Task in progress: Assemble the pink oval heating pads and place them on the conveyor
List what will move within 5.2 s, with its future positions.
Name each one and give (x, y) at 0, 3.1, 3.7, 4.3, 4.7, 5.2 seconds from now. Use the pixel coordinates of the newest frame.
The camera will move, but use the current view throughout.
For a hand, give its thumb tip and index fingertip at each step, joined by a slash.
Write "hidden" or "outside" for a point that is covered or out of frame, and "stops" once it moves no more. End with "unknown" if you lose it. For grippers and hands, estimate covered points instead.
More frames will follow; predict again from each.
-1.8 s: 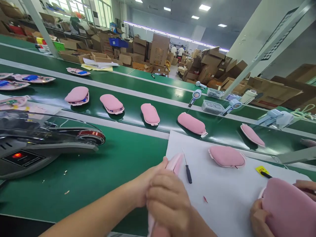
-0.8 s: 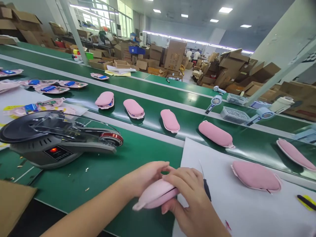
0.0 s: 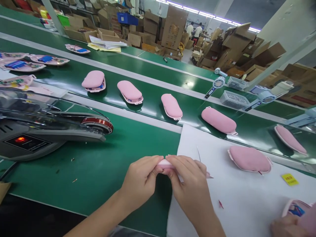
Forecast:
pink oval heating pad: (170, 167) (180, 102) stops
pink oval heating pad: (171, 106) (169, 164) (192, 170) (181, 174) (181, 175) (187, 175)
left hand: (158, 165)/(167, 163) (160, 156)/(153, 136) (174, 162)/(164, 142) (163, 155)/(172, 161) (166, 156)/(175, 162) (169, 159)/(180, 170)
right hand: (173, 166)/(166, 162) (149, 207)/(157, 159) (182, 181)/(175, 161) (191, 178)/(188, 164) (186, 178)/(178, 178) (182, 182)/(175, 196)

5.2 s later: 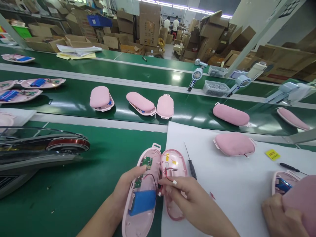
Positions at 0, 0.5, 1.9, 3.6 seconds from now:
black-handled screwdriver: (191, 165) (191, 165) (191, 165) (185, 187)
left hand: (149, 167)/(162, 175) (148, 168)/(158, 169) (146, 173)/(158, 176) (143, 158)/(167, 170)
right hand: (167, 187)/(160, 204) (164, 169)/(154, 175) (160, 175)/(160, 188) (182, 191)/(179, 187)

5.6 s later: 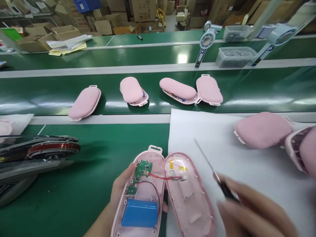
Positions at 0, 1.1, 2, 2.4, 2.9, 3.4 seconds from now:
pink oval heating pad: (156, 196) (146, 214) (150, 229) (153, 230) (158, 221) (159, 217)
black-handled screwdriver: (221, 182) (193, 158) stops
left hand: (138, 162)/(170, 170) (140, 173)/(161, 183) (129, 197)/(160, 163) (129, 213)/(159, 160) (150, 189)/(160, 168) (141, 185)/(138, 158)
right hand: (209, 196)/(205, 186) (155, 193)/(159, 197) (156, 194)/(156, 206) (159, 196)/(159, 211) (179, 193)/(176, 178) (185, 209)/(195, 181)

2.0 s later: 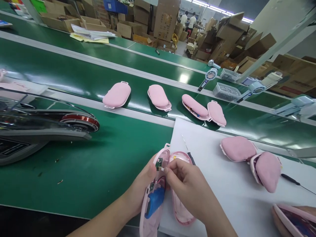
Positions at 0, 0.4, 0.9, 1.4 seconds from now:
left hand: (157, 161)/(170, 151) (161, 168)/(170, 148) (167, 163)/(168, 156) (151, 166)/(150, 146)
right hand: (166, 171)/(165, 179) (168, 173)/(168, 182) (182, 174)/(179, 165) (181, 191)/(189, 174)

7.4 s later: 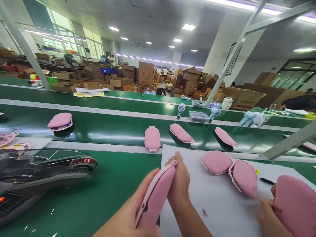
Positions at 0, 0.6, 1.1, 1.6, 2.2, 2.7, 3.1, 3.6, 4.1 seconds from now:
pink oval heating pad: (157, 197) (162, 198) (166, 195) (170, 192) (170, 194) (167, 191) (192, 152) (176, 130) (176, 130)
pink oval heating pad: (153, 138) (153, 138) (153, 138) (153, 138) (153, 138) (153, 138) (166, 133) (143, 125) (147, 191)
left hand: (159, 194)/(157, 163) (148, 203)/(154, 201) (155, 196)/(160, 189) (162, 195)/(166, 186) (164, 197)/(167, 190) (164, 183)/(165, 187) (168, 134)/(165, 130) (150, 118)/(139, 117) (142, 184)/(154, 175)

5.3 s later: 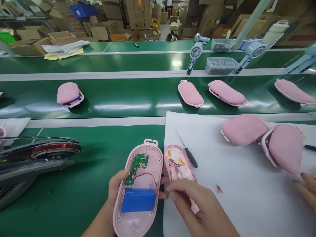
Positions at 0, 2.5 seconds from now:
right hand: (175, 191)/(165, 194) outside

